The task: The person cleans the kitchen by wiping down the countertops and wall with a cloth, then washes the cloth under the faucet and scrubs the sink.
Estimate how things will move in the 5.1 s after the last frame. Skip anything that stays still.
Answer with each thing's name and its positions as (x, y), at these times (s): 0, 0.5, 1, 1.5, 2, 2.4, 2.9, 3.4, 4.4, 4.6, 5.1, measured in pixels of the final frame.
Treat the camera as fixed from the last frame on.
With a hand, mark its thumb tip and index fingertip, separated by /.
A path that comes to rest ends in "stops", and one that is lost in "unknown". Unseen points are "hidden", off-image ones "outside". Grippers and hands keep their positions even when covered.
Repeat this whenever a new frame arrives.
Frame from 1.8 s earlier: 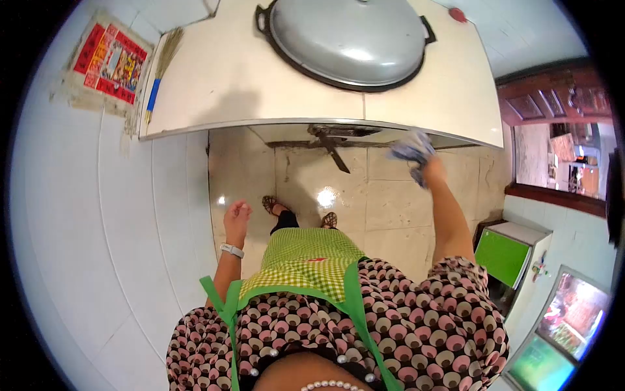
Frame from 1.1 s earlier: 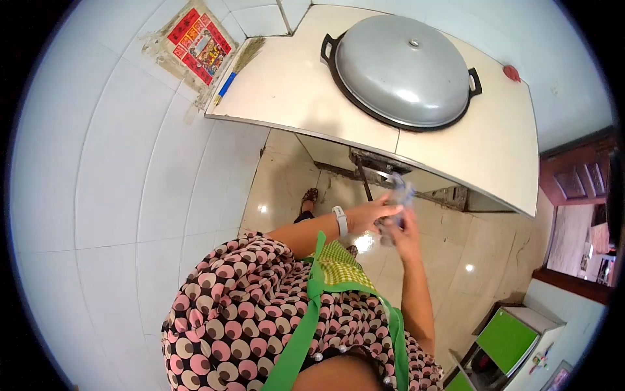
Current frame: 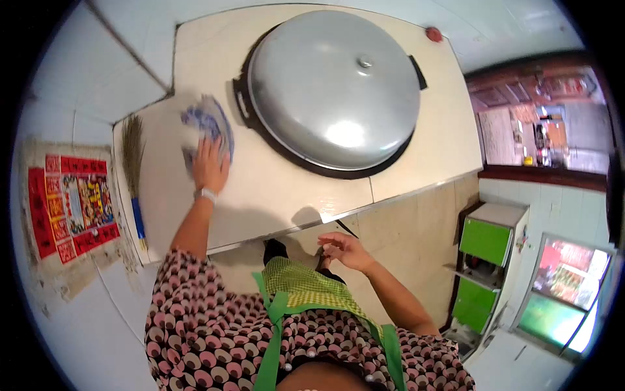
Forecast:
blue and grey cloth: (208, 130) (303, 209) (469, 278) (491, 294) (491, 319) (497, 316) (507, 310) (491, 318) (499, 295) (506, 284) (513, 263)
green cabinet door: (474, 277) (474, 277) (474, 277) (474, 277) (474, 277) (479, 271) (474, 258) hidden hidden hidden hidden
left hand: (227, 153)/(219, 136) (313, 226)/(312, 213) (475, 269)/(471, 265) (496, 293)/(496, 288) (495, 286)/(492, 283) (493, 284)/(496, 281) (497, 258)/(497, 258) (492, 273)/(489, 269) (504, 276)/(503, 273) (505, 273)/(504, 271) (515, 266)/(514, 265)
right hand: (327, 244)/(320, 237) (399, 277)/(395, 272) (466, 294)/(462, 285) (486, 300)/(484, 298) (493, 322)/(492, 318) (499, 319)/(498, 315) (509, 313)/(507, 312) (494, 324)/(493, 327) (499, 295)/(501, 297) (505, 279)/(507, 279) (513, 266)/(509, 265)

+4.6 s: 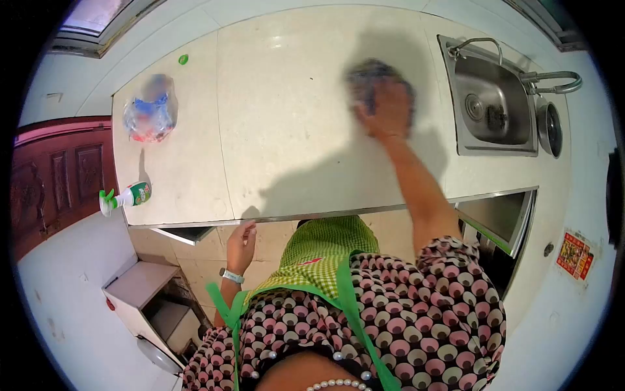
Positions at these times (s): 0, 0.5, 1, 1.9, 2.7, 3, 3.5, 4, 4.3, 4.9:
blue and grey cloth: (378, 90) (236, 163) (425, 54) (410, 41) (293, 39) (415, 36) (271, 134) (394, 160) (492, 162) (517, 185)
left hand: (252, 228)/(252, 221) (228, 195)/(229, 188) (300, 160)/(291, 134) (310, 147)/(302, 106) (307, 161)/(304, 108) (306, 158)/(305, 106) (278, 190)/(264, 172) (343, 190)/(336, 175) (430, 177)/(430, 162) (416, 168)/(417, 154)
right hand: (341, 108)/(358, 81) (256, 139)/(262, 137) (412, 59)/(424, 47) (419, 39)/(420, 32) (315, 52)/(314, 36) (419, 58)/(420, 43) (280, 178)/(273, 160) (414, 180)/(412, 168) (498, 179)/(501, 169) (526, 182)/(527, 180)

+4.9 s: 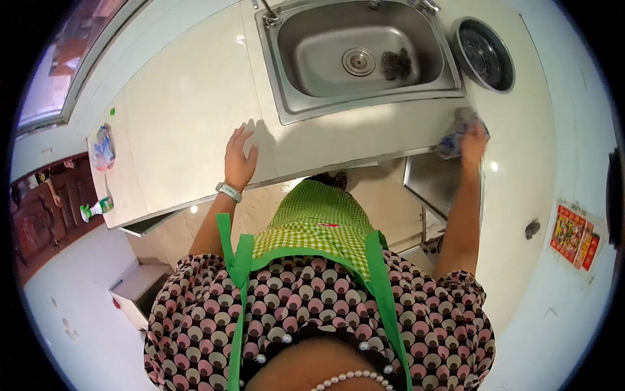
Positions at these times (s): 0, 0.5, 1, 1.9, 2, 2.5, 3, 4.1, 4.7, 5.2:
blue and grey cloth: (460, 133) (282, 148) (334, 13) outside outside outside (337, 107) (339, 99) (328, 102) (324, 101)
left hand: (256, 143)/(251, 128) (253, 144)/(262, 143) (263, 127)/(242, 95) (269, 139)/(249, 94) unknown
right hand: (473, 126)/(476, 124) (278, 151)/(273, 147) outside outside outside (330, 1)/outside (351, 80)/(337, 84) (338, 71)/(320, 79) (321, 111)/(325, 89) (323, 112)/(327, 90)

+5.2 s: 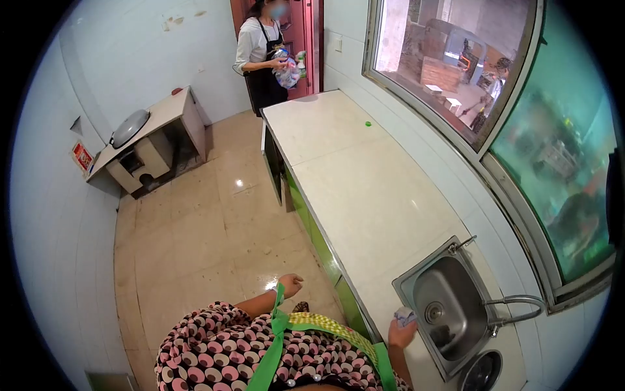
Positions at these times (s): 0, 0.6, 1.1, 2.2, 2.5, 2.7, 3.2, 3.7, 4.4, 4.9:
blue and grey cloth: (404, 317) (404, 317) (397, 319) outside outside outside (414, 382) (424, 251) (345, 261) (373, 361)
round metal basin: (480, 372) (480, 372) (480, 372) outside outside outside (385, 308) (314, 236) (344, 202) (428, 221)
left hand: (301, 284)/(301, 278) (315, 283)/(316, 277) (332, 280)/(337, 274) (409, 387)/(413, 381) outside outside (341, 317)/(338, 324) (278, 259)/(277, 265) (313, 223)/(311, 231) (407, 238)/(406, 245)
right hand: (396, 319)/(414, 316) (396, 318)/(414, 316) (391, 317)/(405, 315) outside outside outside (424, 382)/(425, 370) (432, 256)/(448, 248) (332, 268)/(336, 259) (364, 371)/(369, 363)

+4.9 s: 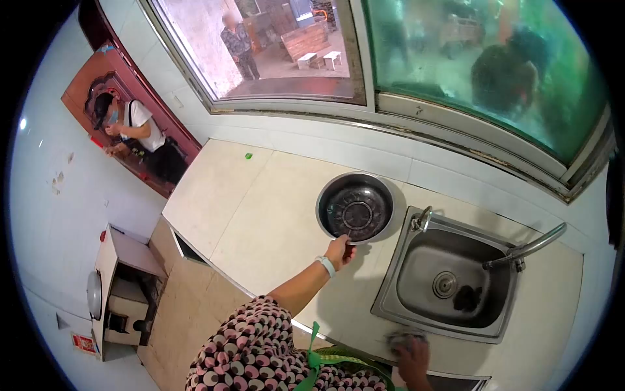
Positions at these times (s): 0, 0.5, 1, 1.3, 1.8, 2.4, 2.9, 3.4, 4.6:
blue and grey cloth: (403, 343) (479, 319) (417, 200) (470, 210) (430, 224) (492, 328) (513, 216) (465, 203) (460, 206)
left hand: (348, 236)/(352, 242) (366, 237)/(365, 240) (393, 289)/(389, 268) (394, 291)/(388, 268) (392, 291)/(388, 270) (389, 284)/(383, 265) (396, 281)/(385, 264) stops
right hand: (403, 354)/(401, 347) (475, 325)/(482, 318) (419, 212)/(412, 201) (471, 221)/(471, 210) (430, 241)/(431, 227) (510, 324)/(501, 315) (514, 210)/(520, 209) (465, 209)/(468, 196) (459, 196)/(471, 195)

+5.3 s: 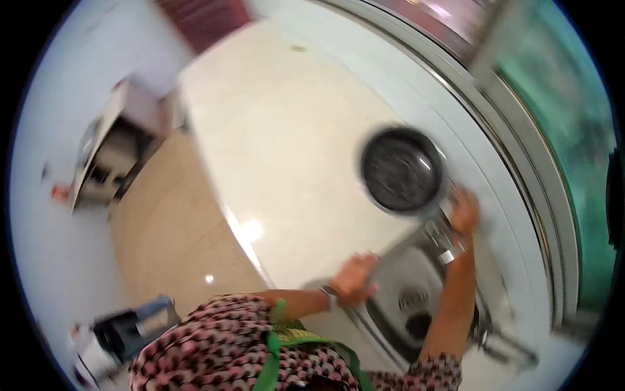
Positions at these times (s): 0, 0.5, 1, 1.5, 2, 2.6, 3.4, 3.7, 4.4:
blue and grey cloth: (455, 195) (366, 208) (252, 221) (215, 209) (228, 214) (244, 243) (348, 292) (378, 356) outside
left hand: (373, 284)/(376, 257) (274, 263)/(270, 238) (113, 325)/(113, 336) (172, 263)/(175, 258) (187, 230)/(199, 224) (225, 230)/(237, 227) (333, 290)/(334, 278) (390, 342)/(390, 328) outside/(397, 389)
right hand: (457, 202)/(457, 187) (372, 263)/(354, 265) (247, 202)/(234, 212) (210, 192)/(201, 200) (223, 190)/(217, 196) (257, 237)/(260, 237) (396, 288)/(385, 277) (391, 360)/(401, 334) outside

